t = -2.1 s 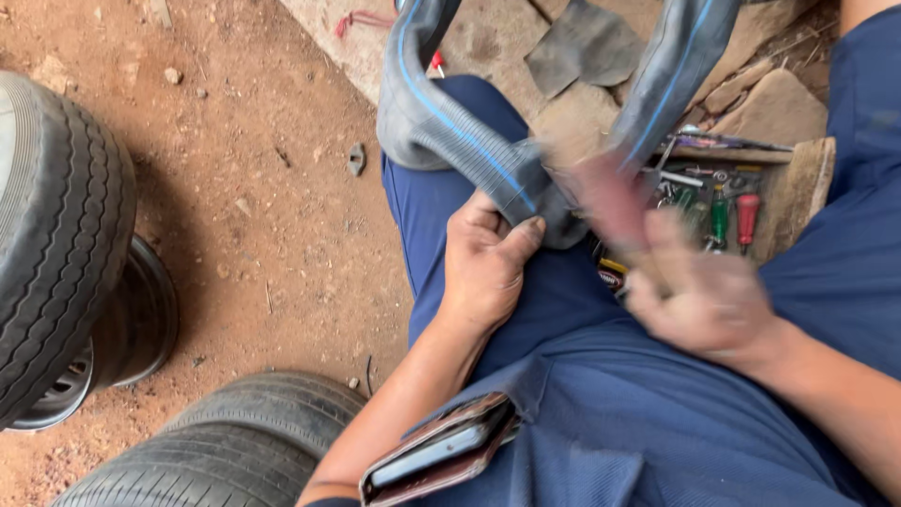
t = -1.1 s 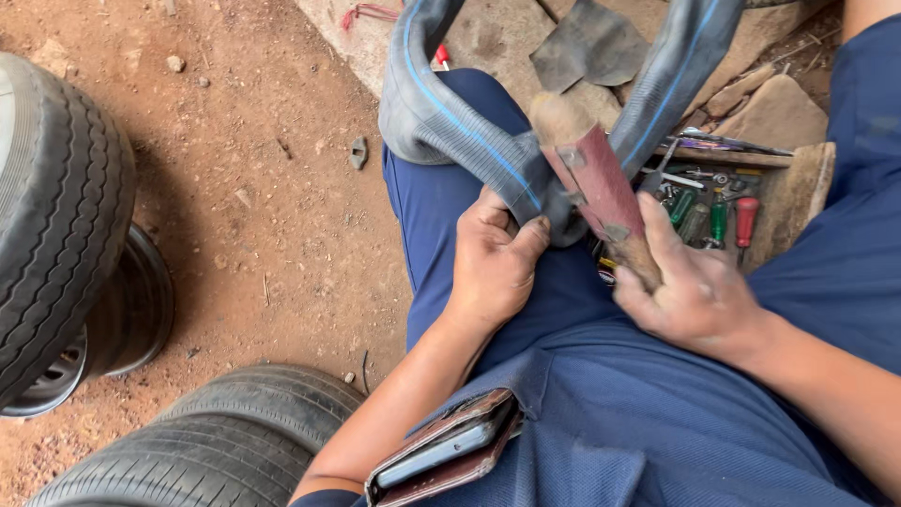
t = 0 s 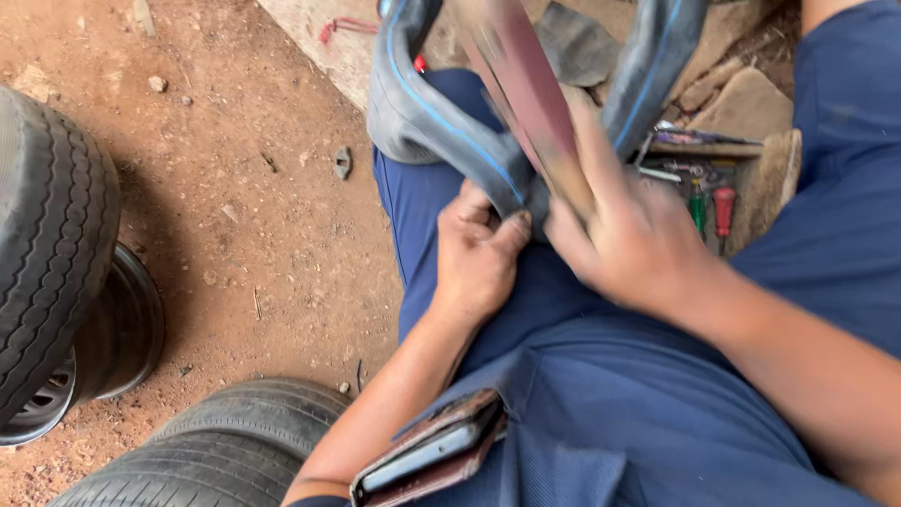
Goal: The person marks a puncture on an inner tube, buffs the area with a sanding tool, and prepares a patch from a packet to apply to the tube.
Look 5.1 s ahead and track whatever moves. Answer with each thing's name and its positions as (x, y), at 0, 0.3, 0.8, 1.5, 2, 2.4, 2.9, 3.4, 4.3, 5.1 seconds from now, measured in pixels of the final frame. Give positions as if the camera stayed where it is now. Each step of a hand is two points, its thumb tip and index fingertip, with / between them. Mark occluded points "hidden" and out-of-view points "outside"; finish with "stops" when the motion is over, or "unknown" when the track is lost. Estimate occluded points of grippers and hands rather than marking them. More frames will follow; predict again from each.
grey inner tube with blue stripe: (496, 163) (491, 165) (497, 161) (504, 161) (503, 166) (504, 157) (501, 152) (503, 155) (488, 141) (486, 140)
wooden stick wrapped in red sandpaper: (532, 99) (606, 176) (606, 181) (538, 68) (540, 61) (617, 128) (548, 64) (539, 75) (503, 80) (572, 191)
left hand: (527, 215)/(531, 180) (527, 216)/(525, 173) (532, 216)/(535, 171) (531, 216)/(533, 166) (530, 211)/(528, 166) (526, 215)/(515, 160) (530, 210)/(531, 183) (535, 209)/(533, 186) (530, 209)/(528, 174) (525, 210)/(524, 170)
right hand: (569, 219)/(603, 118) (609, 245)/(645, 147) (620, 243)/(655, 145) (574, 194)/(606, 87) (566, 183)/(595, 72) (634, 248)/(684, 150) (579, 191)/(619, 90) (578, 194)/(618, 85) (554, 206)/(584, 111) (590, 249)/(614, 170)

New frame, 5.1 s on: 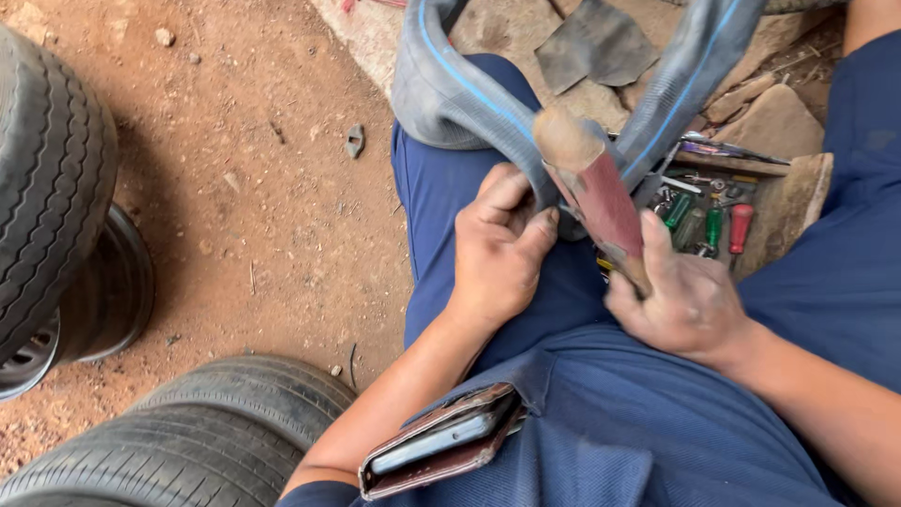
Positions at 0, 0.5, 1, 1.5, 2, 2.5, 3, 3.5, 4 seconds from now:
grey inner tube with blue stripe: (512, 138) (512, 139) (506, 140) (512, 150) (507, 152) (512, 159) (514, 161) (515, 155) (521, 156)
wooden stick wrapped in red sandpaper: (600, 197) (594, 185) (585, 186) (591, 175) (578, 172) (567, 139) (563, 124) (564, 97) (567, 74)
left hand: (548, 213)/(551, 172) (544, 213)/(552, 175) (544, 216)/(550, 174) (545, 222)/(548, 161) (544, 225)/(544, 159) (539, 229)/(551, 171) stops
right hand: (613, 258)/(648, 178) (607, 257)/(647, 168) (604, 257)/(644, 171) (608, 254)/(649, 164) (601, 254)/(634, 164) (595, 239)/(632, 140) (591, 242)/(628, 142) (595, 225)/(633, 121) (596, 214)/(633, 107)

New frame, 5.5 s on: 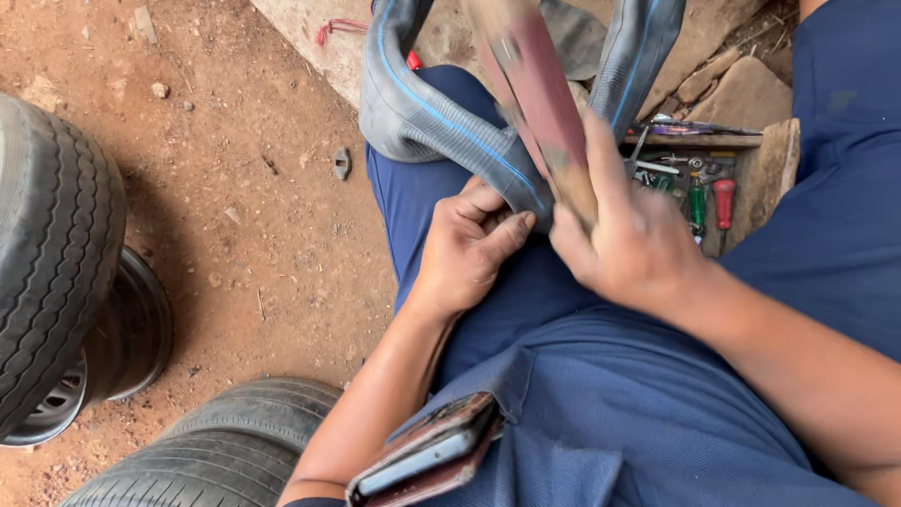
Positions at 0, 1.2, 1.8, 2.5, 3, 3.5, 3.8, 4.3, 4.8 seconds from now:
grey inner tube with blue stripe: (500, 159) (502, 161) (503, 160) (497, 168) (497, 168) (490, 193) (488, 195) (493, 200) (493, 221)
wooden stick wrapped in red sandpaper: (538, 96) (683, 61) (594, 191) (536, 57) (528, 83) (508, 70) (558, 105) (593, 53) (578, 89)
left hand: (533, 223)/(544, 194) (524, 219)/(531, 184) (526, 224)/(534, 187) (525, 226)/(535, 187) (524, 223)/(534, 191) (520, 243)/(523, 195) (519, 253)/(507, 203) (512, 261)/(504, 207) (481, 246)/(488, 228)
right hand: (572, 225)/(607, 127) (617, 223)/(653, 125) (607, 248)/(632, 139) (567, 194)/(601, 89) (570, 213)/(604, 114) (554, 201)/(592, 94) (582, 261)/(546, 187) (553, 163)/(552, 80) (548, 196)/(558, 120)

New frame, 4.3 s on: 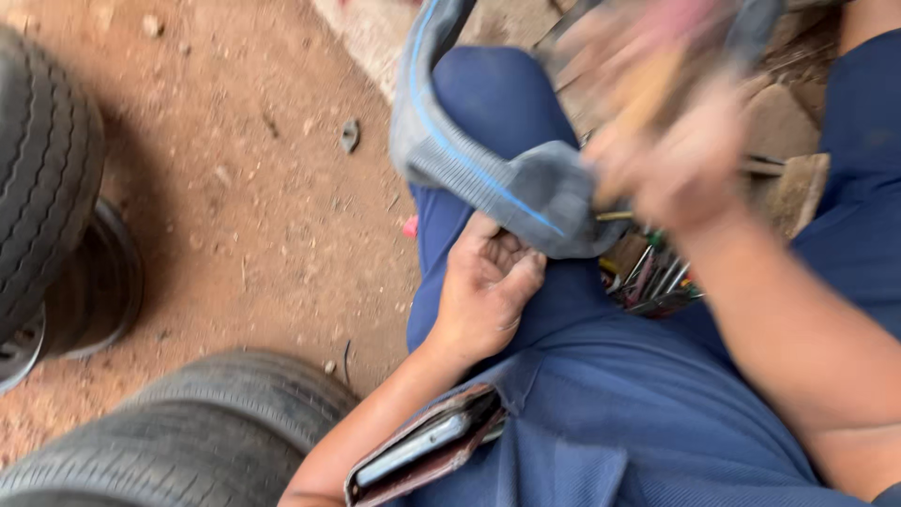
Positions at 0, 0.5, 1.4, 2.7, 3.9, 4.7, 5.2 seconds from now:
grey inner tube with blue stripe: (528, 190) (528, 212) (556, 200) (527, 178) stops
wooden stick wrapped in red sandpaper: (673, 35) (637, 75) (863, 110) hidden hidden hidden hidden
yellow OMNI patch packet: (656, 260) (656, 260) (656, 260) hidden (841, 231) (822, 216) (814, 208)
left hand: (545, 255)/(540, 198) (516, 239)/(524, 220) (523, 242)/(529, 209) (806, 236)/(841, 184) (837, 205)/(822, 190) (827, 193)/(813, 189) (816, 186)/(806, 174)
right hand: (612, 156)/(619, 63) (592, 189)/(608, 108) (805, 195)/(805, 147) (684, 275)/(700, 253) outside/(896, 182) outside/(882, 195) (883, 213)/(880, 191)

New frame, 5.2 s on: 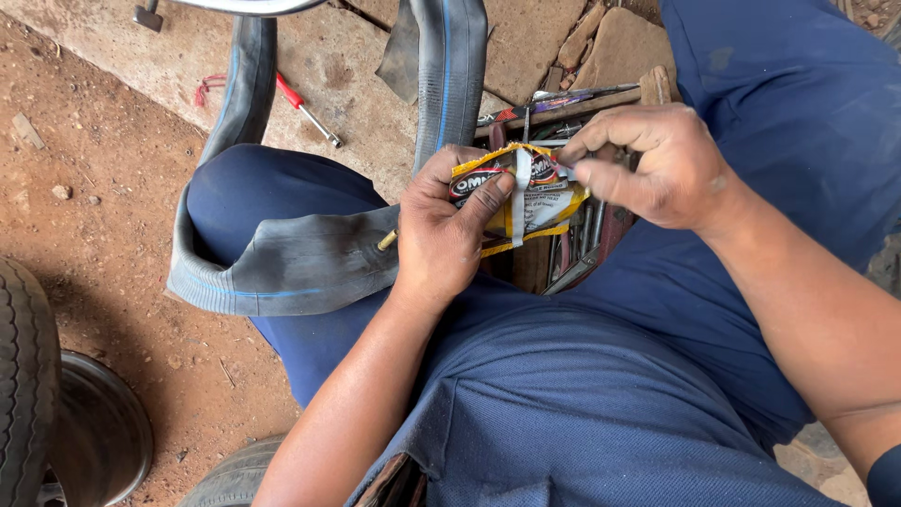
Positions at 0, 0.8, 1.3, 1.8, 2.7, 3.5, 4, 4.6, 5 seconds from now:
yellow OMNI patch packet: (521, 197) (524, 206) (538, 124) (525, 130) (508, 129) (505, 134) (514, 108) (507, 140) (490, 140)
left hand: (511, 180)/(503, 172) (503, 171)/(500, 159) (493, 173)/(492, 168) (479, 167)/(482, 155) (457, 175)/(464, 167) (473, 171)/(464, 141) (494, 192)/(483, 156) (484, 178)/(480, 144) (471, 175)/(467, 137)
right hand: (579, 175)/(575, 155) (566, 218)/(555, 190) (604, 171)/(579, 162) (621, 145)/(580, 144) (571, 158)/(554, 151) (560, 168)/(545, 169) (559, 158)/(549, 143) (535, 185)/(522, 164) (546, 164)/(542, 149)

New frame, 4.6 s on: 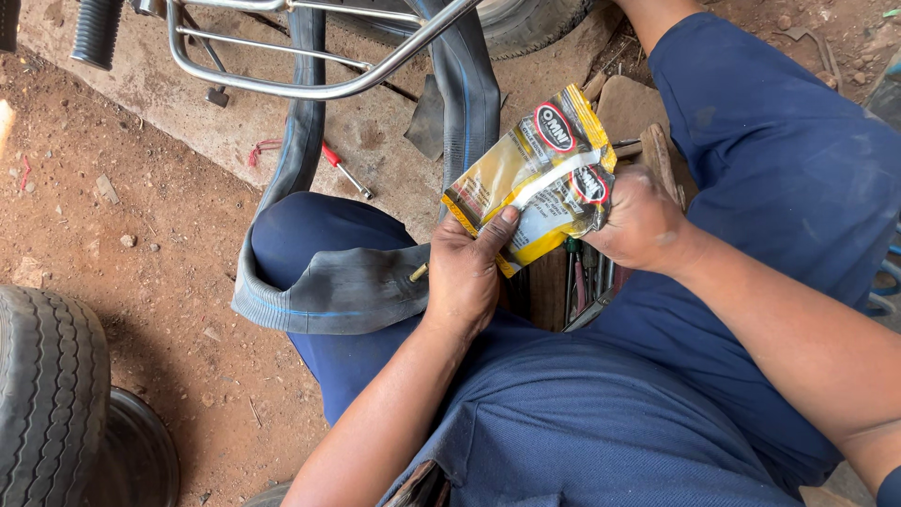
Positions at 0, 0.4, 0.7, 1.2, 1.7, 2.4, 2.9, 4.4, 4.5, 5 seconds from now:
yellow OMNI patch packet: (535, 180) (520, 180) (497, 171) (474, 168) (499, 168) (559, 254) (544, 241) (567, 217) stops
small round blue patch: hidden hidden hidden (592, 148) (584, 161) (590, 213) (595, 217) (533, 205) (532, 203) (545, 206)
left hand: (514, 212)/(510, 182) (502, 209)/(500, 177) (480, 206)/(477, 173) (460, 204)/(455, 169) (479, 208)/(473, 173) (509, 237)/(531, 216) (543, 241)/(533, 226) (545, 228)/(542, 221) (544, 226)/(540, 219) (553, 232)/(547, 222)
right hand: (561, 219)/(549, 200) (571, 201)/(566, 187) (576, 198)/(578, 167) (611, 147)/(583, 165) (589, 177)/(564, 160) (574, 233)/(565, 211) (573, 232)/(562, 217) (602, 175)/(586, 151) (596, 185)/(583, 164) (579, 218)/(569, 206)

